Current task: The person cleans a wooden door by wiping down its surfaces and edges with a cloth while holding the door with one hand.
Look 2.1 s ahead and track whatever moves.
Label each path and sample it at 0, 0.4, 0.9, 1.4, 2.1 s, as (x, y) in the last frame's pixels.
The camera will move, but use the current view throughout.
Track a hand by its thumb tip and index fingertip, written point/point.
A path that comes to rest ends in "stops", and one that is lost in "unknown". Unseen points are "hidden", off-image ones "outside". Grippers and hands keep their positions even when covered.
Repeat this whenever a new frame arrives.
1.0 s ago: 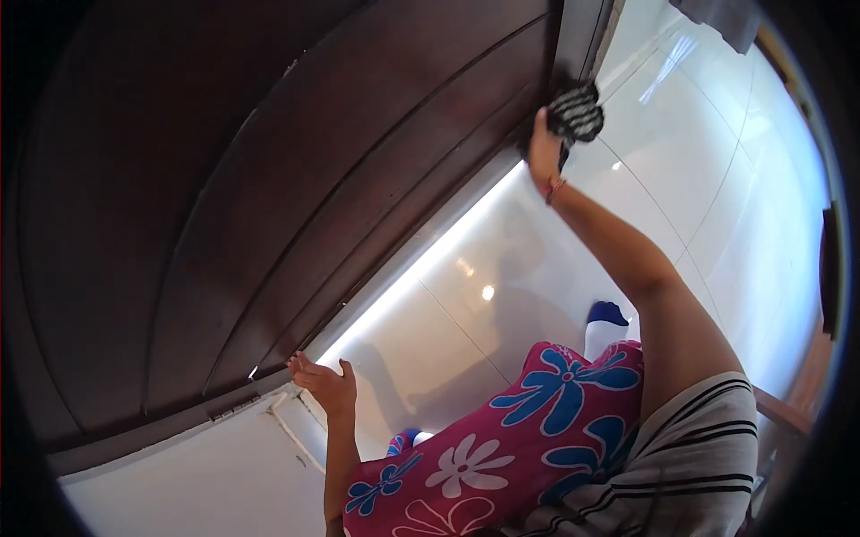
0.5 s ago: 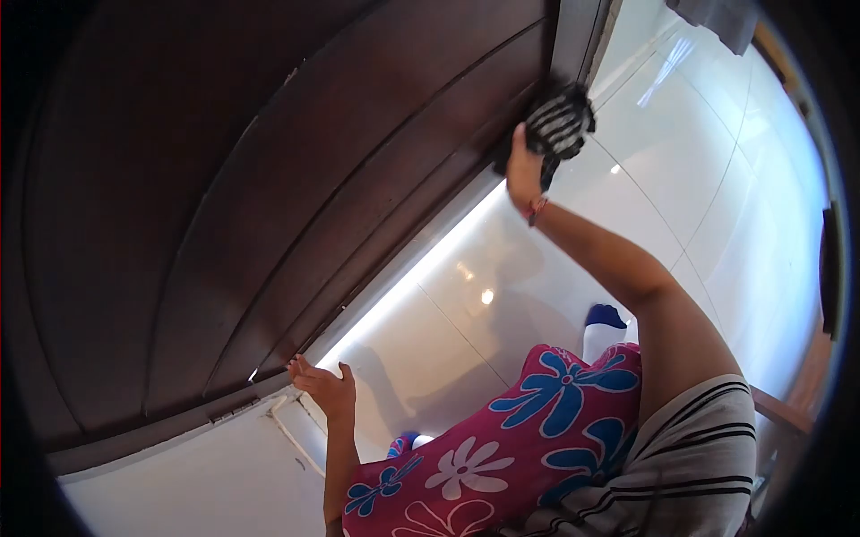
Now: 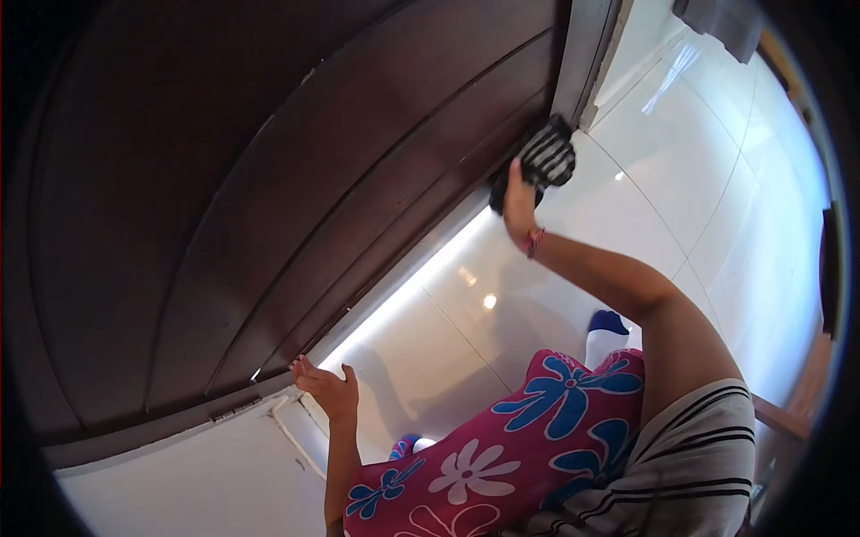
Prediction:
black and white striped cloth: (540, 160) (528, 181) (508, 202) (482, 222) (496, 210)
right hand: (522, 161)/(510, 163) (512, 163)/(489, 181) (494, 179)/(469, 189) (483, 181)/(453, 178) (495, 173)/(471, 175)

